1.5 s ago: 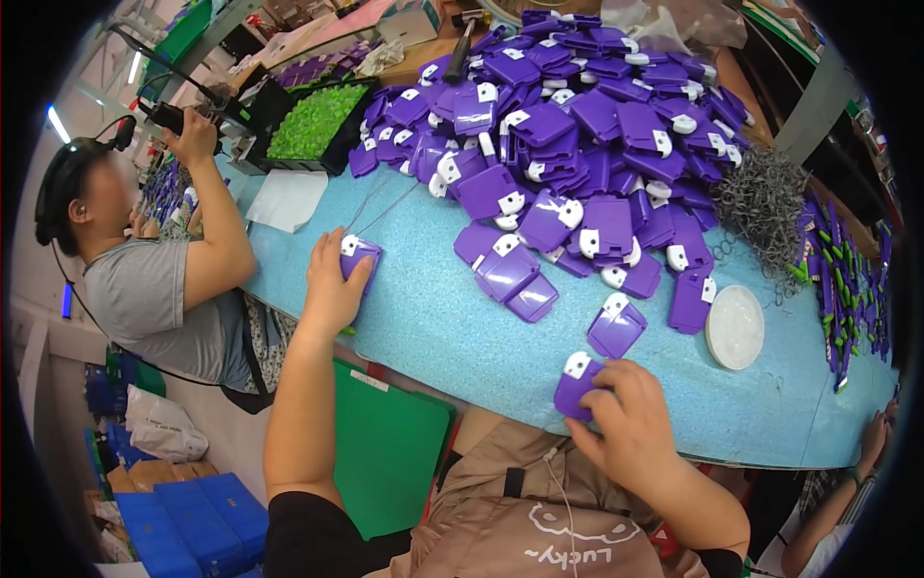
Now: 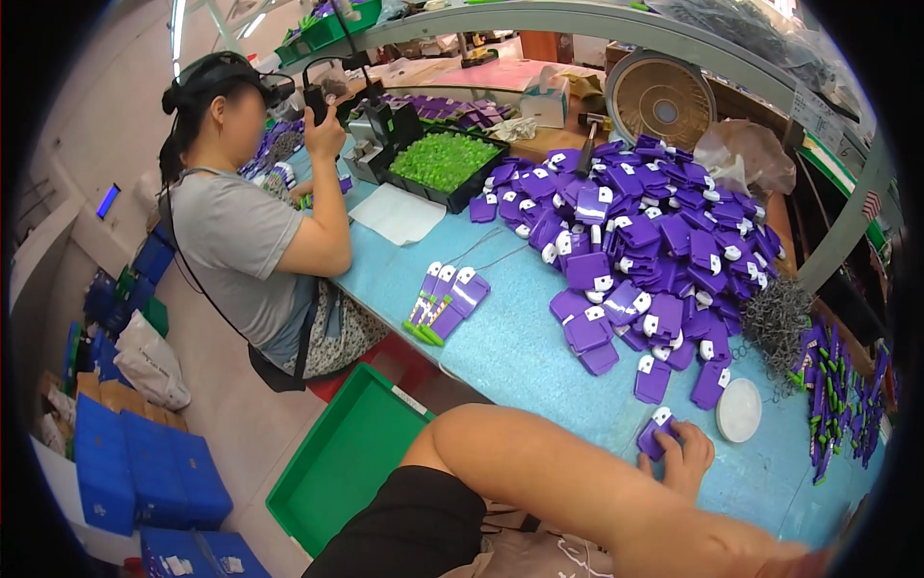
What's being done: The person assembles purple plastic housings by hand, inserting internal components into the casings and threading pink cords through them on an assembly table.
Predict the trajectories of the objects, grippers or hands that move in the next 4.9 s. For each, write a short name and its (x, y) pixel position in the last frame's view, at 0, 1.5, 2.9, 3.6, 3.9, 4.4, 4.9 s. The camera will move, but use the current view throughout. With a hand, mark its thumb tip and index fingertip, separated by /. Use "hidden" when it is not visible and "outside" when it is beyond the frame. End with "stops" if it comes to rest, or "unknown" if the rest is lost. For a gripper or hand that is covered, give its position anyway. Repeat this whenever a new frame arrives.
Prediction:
purple casing cover with white corner: (657, 433) (615, 450) (627, 414) stops
purple casing base with white corner: (658, 438) (611, 458) (623, 475) (640, 487) stops
purple leg insert with green foot and cord: hidden hidden (577, 515) (601, 503) stops
right hand: (647, 462)/(663, 438) (628, 469)/(632, 445) (629, 488)/(634, 474) (665, 481)/(678, 468) (660, 486)/(672, 473) stops

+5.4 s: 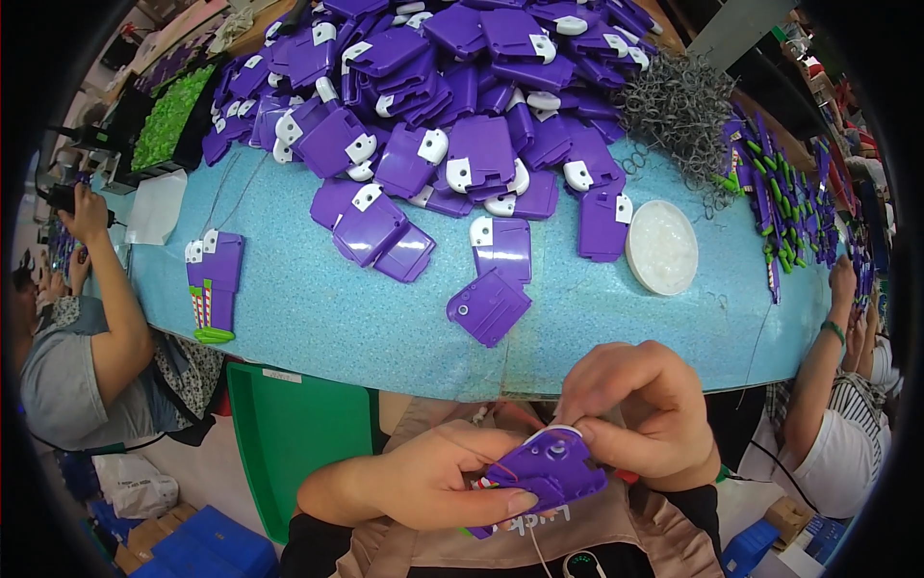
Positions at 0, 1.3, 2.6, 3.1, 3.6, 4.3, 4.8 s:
purple casing cover with white corner: (488, 306) (488, 306) (488, 306) (488, 306) (479, 311) (543, 380) (531, 415)
purple casing base with white corner: (556, 465) (490, 387) (544, 390) (559, 402) (403, 334) (543, 388) (531, 407)
purple leg insert with green foot and cord: (492, 506) (463, 444) (507, 425) (509, 431) (421, 403) (510, 424) (520, 441)
left hand: (531, 505)/(556, 483) (493, 419)/(501, 395) (535, 433)/(545, 411) (545, 437)/(546, 419) (422, 379)/(421, 344) (535, 424)/(535, 371) (527, 431)/(537, 396)
right hand: (582, 419)/(572, 394) (716, 239)/(720, 249) (564, 385)/(574, 362) (575, 385)/(563, 330) (489, 390)/(493, 308) (551, 389)/(567, 353) (531, 444)/(553, 412)

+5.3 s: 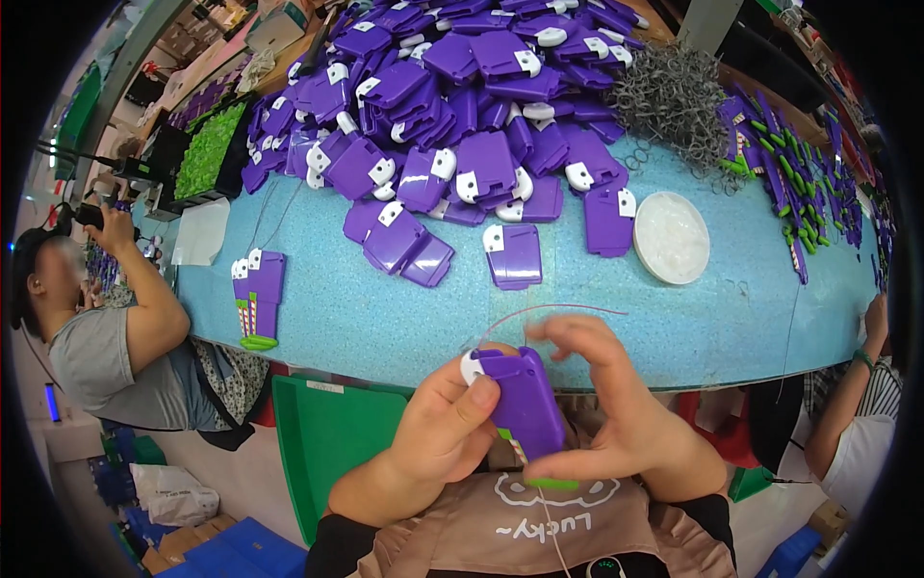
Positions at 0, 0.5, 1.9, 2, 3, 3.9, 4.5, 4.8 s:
purple casing cover with white corner: (510, 386) (437, 343) (288, 273) stops
purple casing base with white corner: (513, 390) (439, 348) (288, 276) stops
purple leg insert with green foot and cord: (539, 447) (472, 403) (276, 321) stops
purple casing base with white corner: (608, 224) (608, 224) hidden hidden (537, 419) (551, 499) (570, 402) (569, 398)
purple leg insert with green foot and cord: hidden hidden hidden hidden (790, 278) (479, 530) (532, 439) (530, 439)
left hand: (483, 388)/(521, 359) (421, 333)/(438, 325) (567, 363)/(541, 288) (582, 362)/(553, 297) (517, 430)/(538, 344) (522, 519)/(568, 511) (566, 448)/(571, 429) (566, 444)/(569, 419)
right hand: (528, 472)/(546, 348) (524, 400)/(560, 263) (570, 362)/(548, 306) (580, 363)/(556, 321) (785, 288)/(793, 277) (539, 446)/(519, 429) (585, 391)/(605, 379) (589, 390)/(603, 381)

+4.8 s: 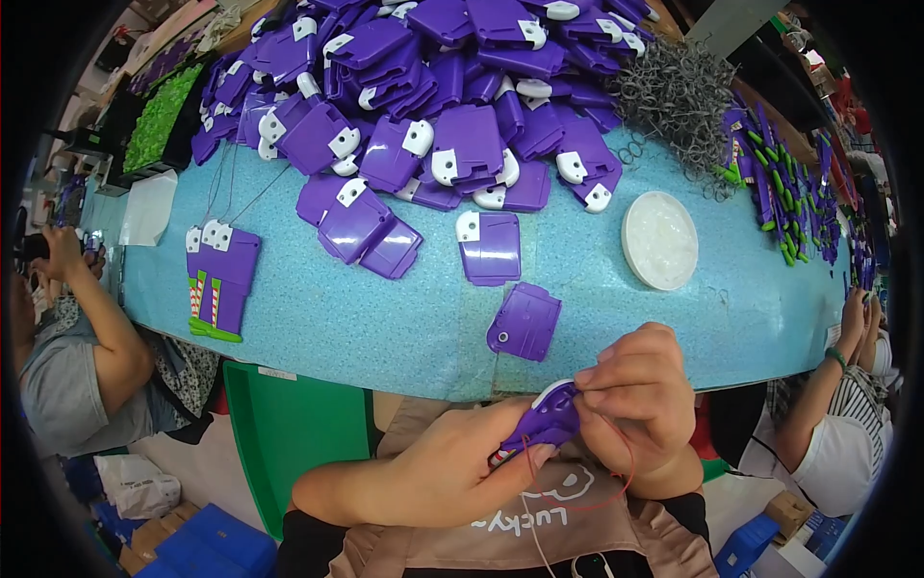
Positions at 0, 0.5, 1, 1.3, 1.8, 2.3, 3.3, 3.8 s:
purple casing base with white corner: (553, 413) (553, 418) (560, 424) (566, 475) (559, 409) (475, 387) (455, 387) (420, 410)
purple leg insert with green foot and cord: (507, 451) (511, 452) (522, 453) (498, 492) (503, 446) (460, 448) (447, 456) (422, 475)
left hand: (546, 458)/(548, 430) (546, 462)/(552, 424) (543, 464)/(557, 417) (530, 522)/(562, 482) (527, 462)/(544, 428) (475, 426)/(489, 388) (457, 429)/(467, 400) (424, 443)/(431, 410)
right hand: (573, 403)/(594, 400) (577, 412)/(592, 409) (584, 425)/(595, 405) (654, 280)/(658, 255) (525, 435)/(539, 373) (718, 246)/(716, 228) (713, 236)/(725, 227) (714, 189)/(718, 201)

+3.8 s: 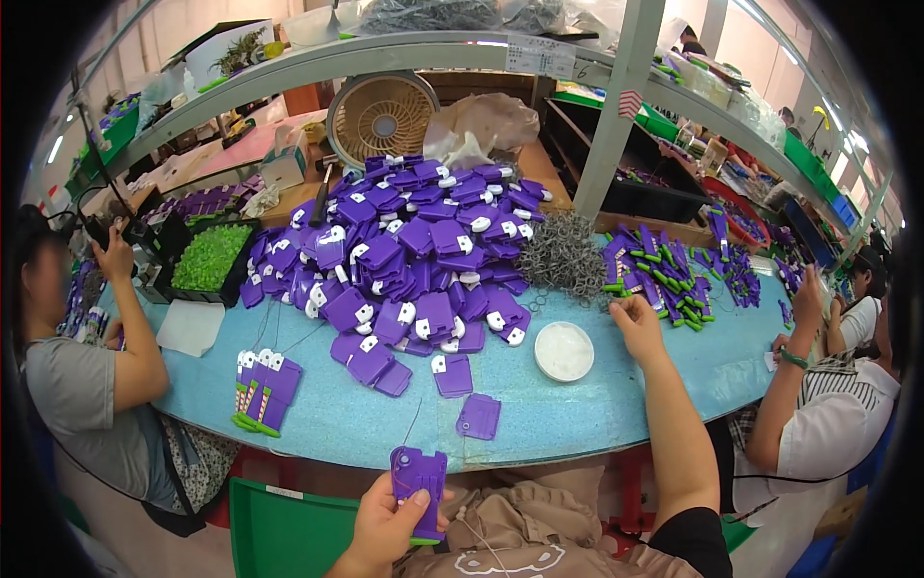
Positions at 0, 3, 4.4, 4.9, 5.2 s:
purple casing base with white corner: (419, 474) (458, 451) (495, 459) (507, 461) (496, 450)
purple leg insert with green foot and cord: (423, 523) (458, 501) (478, 490) (478, 492) (472, 483)
left hand: (423, 495)/(426, 477) (463, 469)/(471, 456) (498, 483)/(505, 478) (501, 493)/(507, 489) (494, 484)/(497, 473)
right hand: (614, 305)/(621, 312) (666, 312)/(664, 313) (505, 446)/(509, 427) (506, 445)/(495, 419) (487, 463)/(488, 414)

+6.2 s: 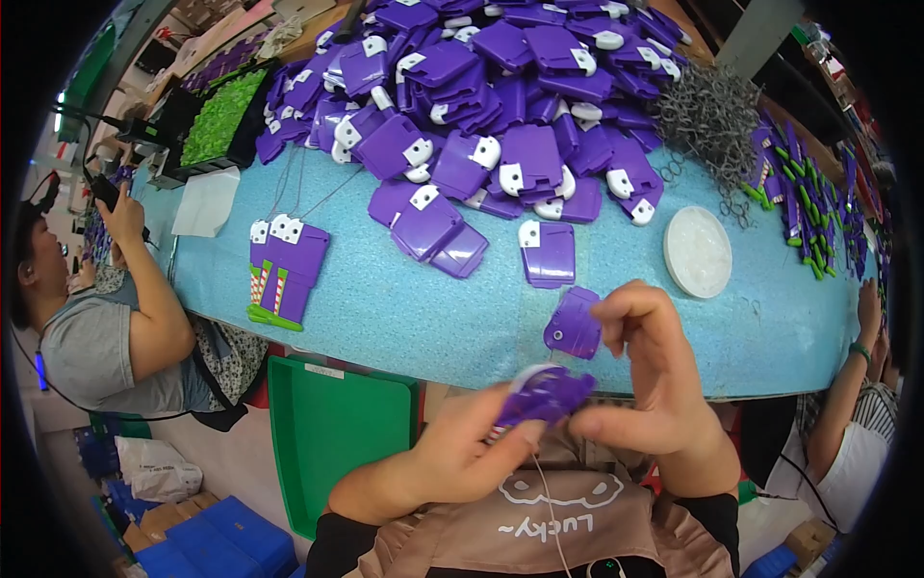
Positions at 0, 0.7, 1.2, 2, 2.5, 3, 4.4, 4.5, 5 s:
purple casing cover with white corner: (575, 322) (563, 386) (554, 439) (545, 404) (332, 241) (316, 255) stops
purple casing base with white corner: (547, 394) (560, 393) (554, 430) (547, 408) (333, 244) (320, 256) stops
purple leg insert with green foot and cord: (504, 428) (528, 433) (536, 453) (549, 488) (284, 297) (302, 306) stops
left hand: (531, 431)/(542, 391) (552, 433)/(564, 376) (553, 461)/(559, 415) (519, 404)/(559, 378) (341, 243)/(306, 222) (426, 317)/(405, 283) (475, 326)/(473, 313) stops
right hand: (565, 413)/(594, 310) (579, 395)/(593, 361) (550, 464)/(582, 432) (533, 496)/(546, 369) (569, 378)/(578, 331) (572, 369)/(579, 348) (602, 373)/(593, 355) (607, 382)/(592, 356) (590, 375)/(584, 353)

